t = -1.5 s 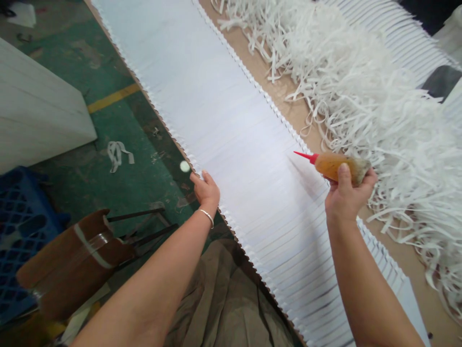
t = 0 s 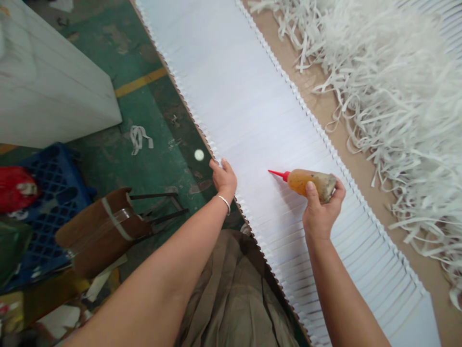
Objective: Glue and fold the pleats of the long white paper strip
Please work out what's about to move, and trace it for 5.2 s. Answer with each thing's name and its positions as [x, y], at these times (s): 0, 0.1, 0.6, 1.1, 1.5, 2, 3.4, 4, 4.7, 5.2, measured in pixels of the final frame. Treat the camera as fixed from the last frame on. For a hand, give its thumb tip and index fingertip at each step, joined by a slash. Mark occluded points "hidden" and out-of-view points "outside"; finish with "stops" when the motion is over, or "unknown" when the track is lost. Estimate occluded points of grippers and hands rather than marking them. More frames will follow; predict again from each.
amber glue bottle with red nozzle: [308, 183] [303, 185] [278, 195] [357, 157] [358, 148] [338, 159] [362, 150] [346, 143] [299, 167] [266, 179]
right hand: [310, 185]/[331, 177] [305, 187]/[327, 179] [274, 201]/[299, 184] [360, 158]/[388, 155] [364, 144]/[384, 148] [345, 155]/[361, 153] [376, 143]/[394, 143] [354, 138]/[370, 140] [299, 166]/[322, 157] [263, 185]/[286, 164]

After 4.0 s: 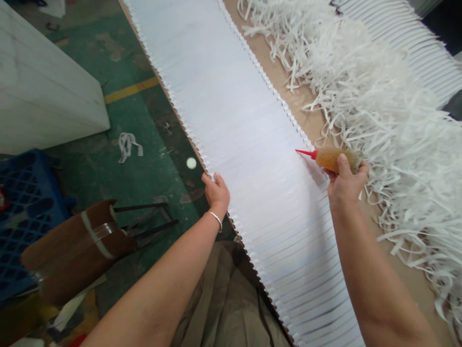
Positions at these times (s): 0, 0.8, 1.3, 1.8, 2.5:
amber glue bottle with red nozzle: [334, 160] [291, 184] [257, 198] [294, 176] [331, 154]
right hand: [342, 156]/[356, 158] [292, 183]/[313, 174] [256, 202]/[279, 182] unknown

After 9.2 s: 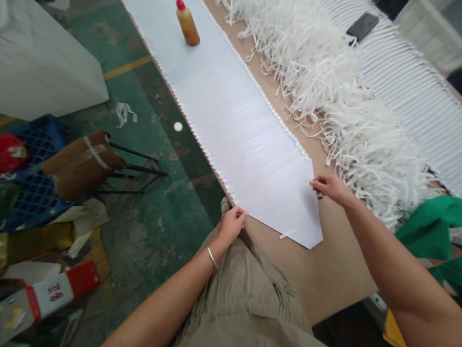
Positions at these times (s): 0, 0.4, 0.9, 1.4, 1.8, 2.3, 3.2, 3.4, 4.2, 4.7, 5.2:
narrow white paper strip: [278, 197] [276, 187] [277, 184] stops
narrow white paper strip: hidden hidden hidden hidden hidden hidden [337, 174] [337, 178] [275, 205] [272, 179] [270, 177]
left hand: [248, 213]/[246, 218] [245, 208]/[245, 212] [244, 206]/[244, 210] [243, 205]/[243, 209] [243, 205]/[243, 209] [243, 205]/[244, 210] [249, 208]/[248, 207] [264, 211]/[267, 210] [249, 217]/[247, 222] [241, 198]/[240, 203] [240, 198]/[240, 202]
right hand: [308, 183]/[313, 187] [305, 170]/[312, 174] [307, 165]/[312, 168] [305, 164]/[309, 167] [305, 165]/[307, 168] [305, 166]/[307, 168] [342, 164]/[342, 166] [337, 187]/[338, 190] [301, 199]/[303, 203] [303, 163]/[308, 166] [301, 160]/[304, 162]

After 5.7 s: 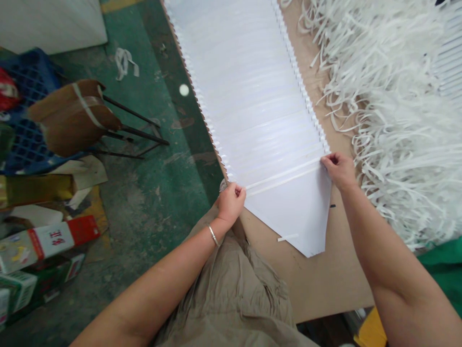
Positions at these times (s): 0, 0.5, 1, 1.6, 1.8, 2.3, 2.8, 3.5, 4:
narrow white paper strip: hidden hidden hidden hidden hidden [362, 180] [300, 205] [281, 178] [280, 168]
left hand: [243, 190]/[241, 196] [242, 191]/[241, 196] [242, 189]/[238, 192] [277, 203]/[277, 205] [280, 208]/[282, 210] [277, 202]/[280, 203] [290, 208]/[286, 218] [240, 189]/[239, 194] [240, 184]/[240, 190]
right hand: [323, 159]/[324, 162] [322, 159]/[324, 162] [332, 159]/[332, 156] [368, 165]/[361, 157] [368, 159]/[366, 159] [365, 164]/[364, 165] [309, 205]/[306, 208] [320, 167]/[326, 172] [322, 153]/[325, 158]

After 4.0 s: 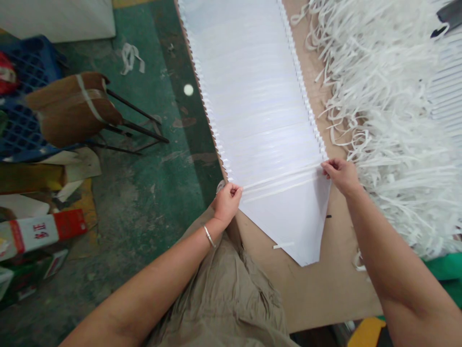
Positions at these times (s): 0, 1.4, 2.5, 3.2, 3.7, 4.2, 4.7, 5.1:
narrow white paper strip: hidden hidden [296, 230] [280, 175] [279, 169] stops
left hand: [240, 190]/[239, 195] [236, 189]/[234, 189] [289, 235]/[280, 236] [240, 186]/[239, 191] stops
right hand: [322, 164]/[324, 169] [336, 163]/[335, 160] [312, 222]/[316, 230] [318, 165]/[322, 171] [317, 157]/[321, 162] stops

